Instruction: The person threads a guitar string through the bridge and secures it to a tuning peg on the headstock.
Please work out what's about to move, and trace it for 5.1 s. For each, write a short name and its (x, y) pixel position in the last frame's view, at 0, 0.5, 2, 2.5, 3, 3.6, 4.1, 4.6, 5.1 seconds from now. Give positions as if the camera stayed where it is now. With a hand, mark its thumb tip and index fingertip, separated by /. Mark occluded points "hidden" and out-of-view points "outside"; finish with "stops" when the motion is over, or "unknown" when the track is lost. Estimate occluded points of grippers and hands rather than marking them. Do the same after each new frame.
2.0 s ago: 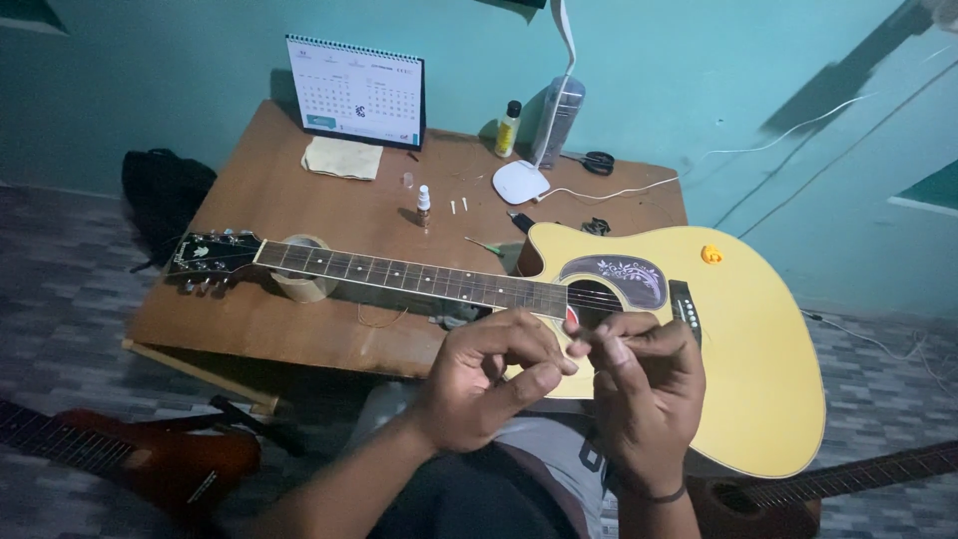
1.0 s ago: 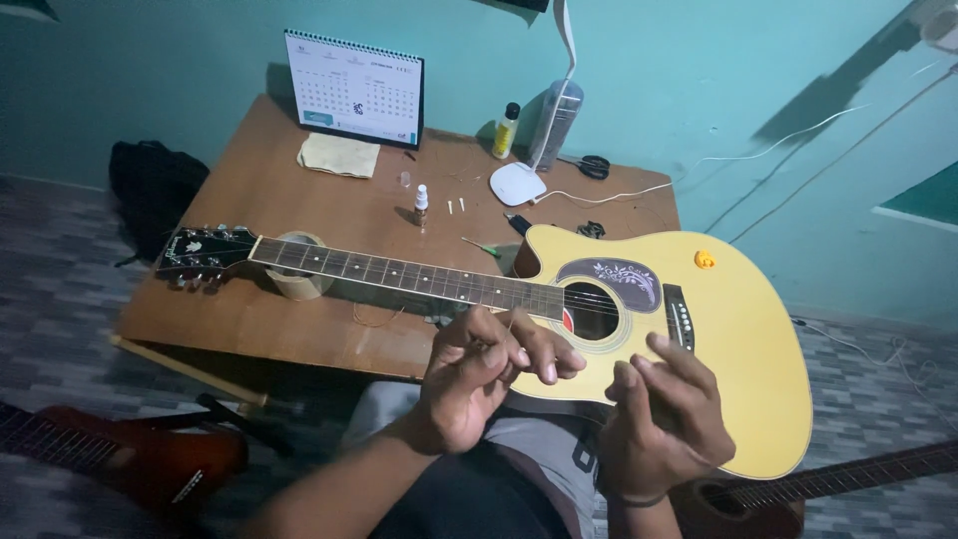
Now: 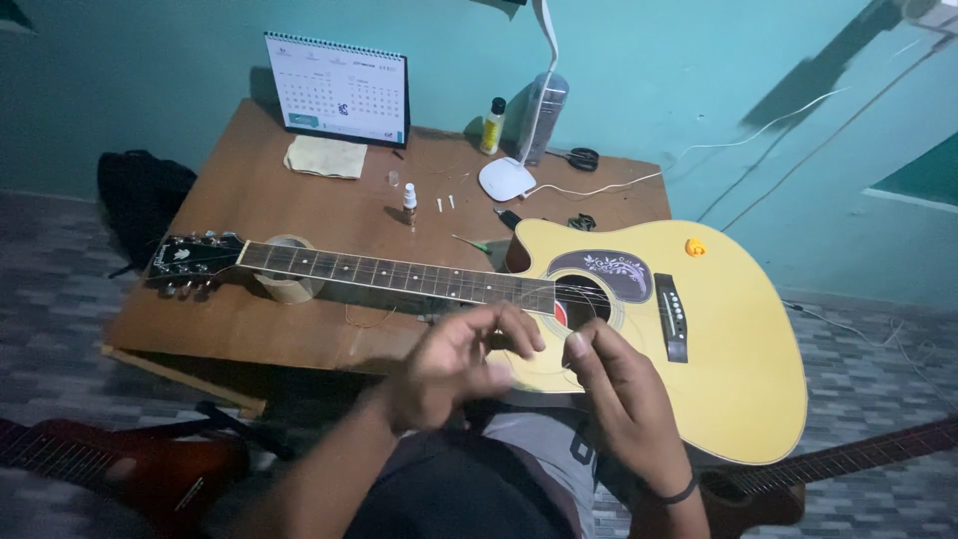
coiled guitar string: (551, 341) (536, 337) (547, 334) (549, 327) (564, 343) (542, 350) (569, 341) (568, 360) (532, 359)
left hand: (506, 362)/(525, 358) (463, 263)/(471, 292) (483, 290)/(508, 302) (449, 283)/(476, 304) (495, 307)/(513, 324) (478, 296)/(493, 320) (486, 306)/(508, 321) (531, 343)/(553, 364) (479, 303)/(464, 355)
right hand: (575, 345)/(574, 374) (606, 372)/(604, 393) (600, 342)/(594, 336) (634, 349)/(628, 369) (608, 354)/(617, 353) (614, 370)/(608, 351) (640, 364)/(624, 372) (592, 364)/(594, 351) (593, 373)/(590, 348)

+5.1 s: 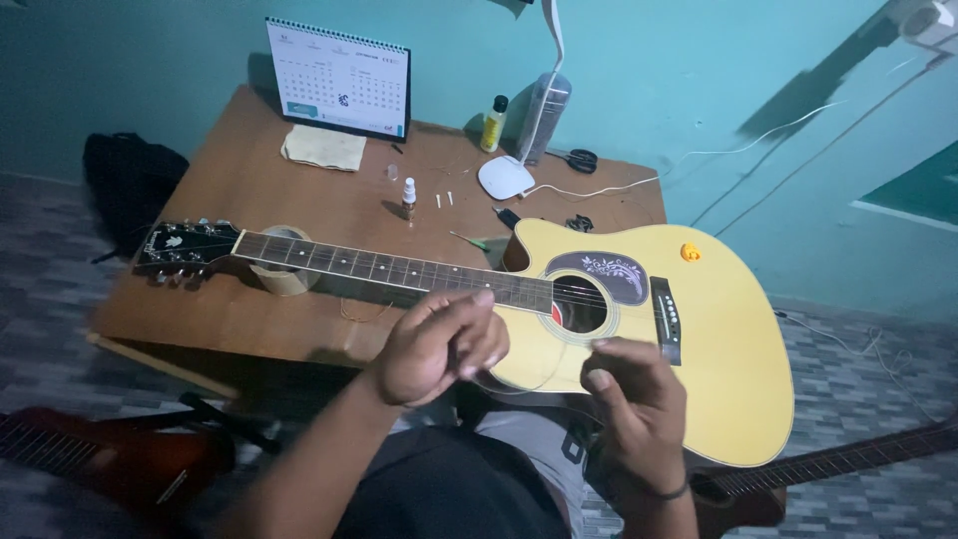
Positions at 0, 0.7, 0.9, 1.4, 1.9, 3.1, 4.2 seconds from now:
coiled guitar string: (536, 356) (551, 348) (557, 343) (535, 345) (559, 347) (527, 376) (540, 361)
left hand: (486, 298)/(470, 350) (505, 311)/(515, 356) (512, 308)/(526, 353) (483, 284)/(487, 318) (508, 304)/(513, 321) (488, 338)/(494, 340) (546, 337)/(533, 361)
right hand: (595, 372)/(592, 347) (607, 346)/(612, 352) (581, 356)/(598, 355) (583, 368)/(573, 356) (618, 374)/(605, 374) (572, 373)/(572, 373) (581, 371)/(587, 377)

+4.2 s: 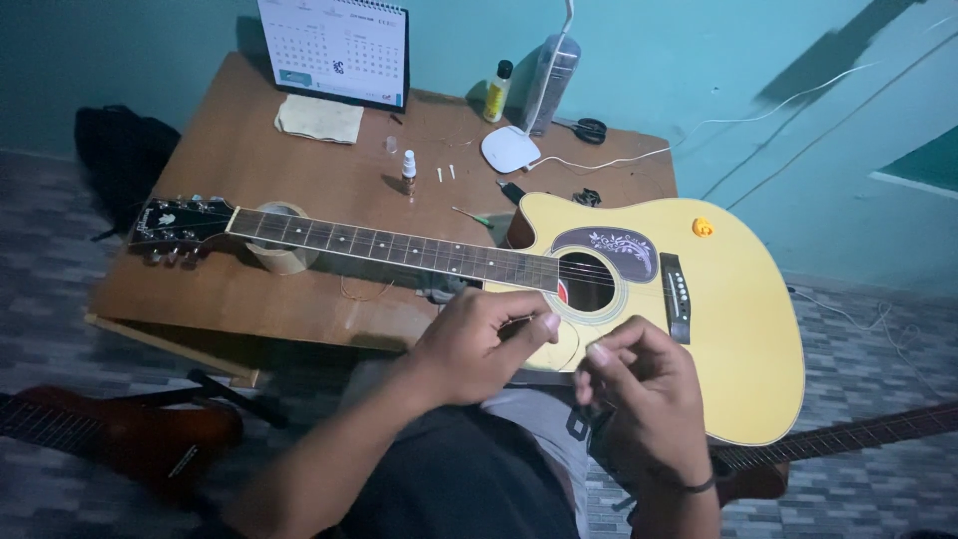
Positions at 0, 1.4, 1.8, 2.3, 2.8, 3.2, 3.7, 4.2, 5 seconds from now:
coiled guitar string: (548, 344) (338, 336) (341, 302) (361, 316) (347, 321) (376, 324) (375, 310) (367, 313) (367, 313)
left hand: (555, 320)/(540, 345) (303, 314)/(308, 311) (301, 289)/(300, 277) (328, 318)/(321, 301) (269, 307)/(279, 304) (274, 309)/(273, 298) (302, 303)/(297, 297) (244, 284)/(237, 286) (157, 256)/(157, 263)
right hand: (591, 354)/(597, 360) (377, 318)/(378, 311) (379, 298)/(383, 280) (404, 296)/(409, 285) (375, 309)/(382, 303) (402, 314)/(404, 309) (393, 332)/(400, 295) (400, 325)/(401, 312) (435, 272)/(429, 255)

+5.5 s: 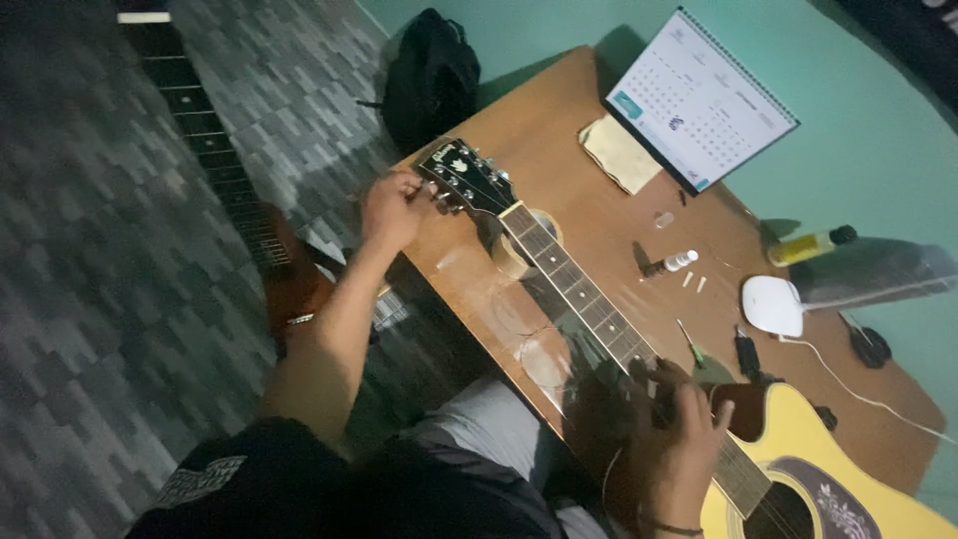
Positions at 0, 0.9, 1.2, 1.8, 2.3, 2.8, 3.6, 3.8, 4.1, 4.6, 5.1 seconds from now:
left hand: (433, 188)/(431, 194) (435, 188)/(430, 195) (434, 192)/(432, 194) (431, 179)/(424, 199) (431, 195)/(429, 191) (432, 182)/(436, 190) (433, 189)/(435, 193) (435, 210)/(435, 198) (437, 197)/(432, 194) (435, 185)/(433, 190) (430, 178)/(431, 194)
right hand: (635, 395)/(646, 377) (642, 394)/(653, 382) (640, 395)/(660, 373) (638, 393)/(656, 387) (640, 392)/(651, 377) (640, 392)/(658, 386) (644, 393)/(663, 386) (643, 393)/(665, 380) (641, 393)/(654, 380) (639, 390)/(662, 379) (641, 393)/(659, 386)

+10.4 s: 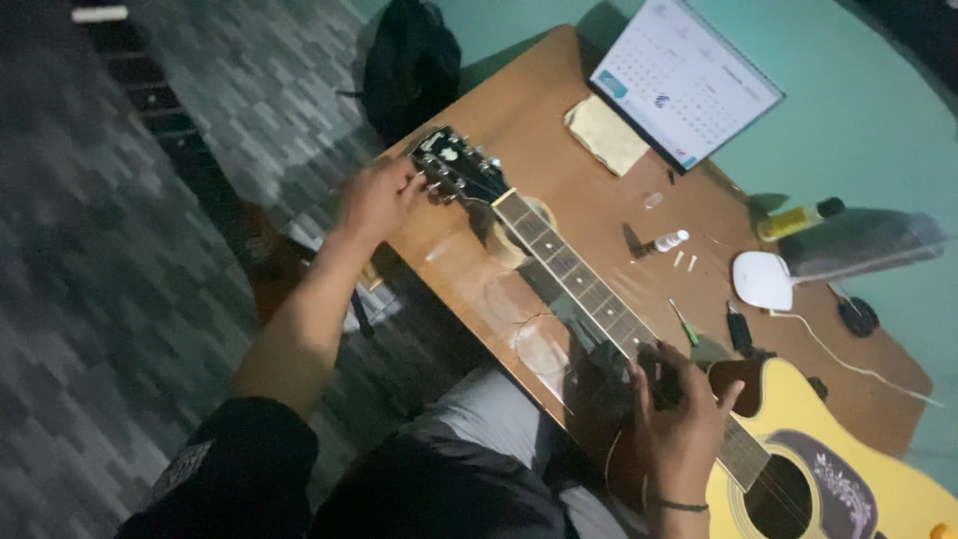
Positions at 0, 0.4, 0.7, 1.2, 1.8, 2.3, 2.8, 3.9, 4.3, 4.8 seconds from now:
left hand: (418, 180)/(409, 185) (415, 168)/(413, 186) (419, 169)/(417, 198) (425, 193)/(428, 168) (422, 176)/(415, 177) (417, 169)/(412, 187) (413, 188)/(420, 175) (422, 180)/(420, 180) (418, 179)/(417, 178) (422, 199)/(428, 177)
right hand: (633, 372)/(653, 356) (527, 218)/(533, 214) (438, 157)/(455, 155) (433, 158)/(448, 153) (438, 149)/(449, 153) (435, 153)/(447, 154) (445, 149)/(449, 149) stops

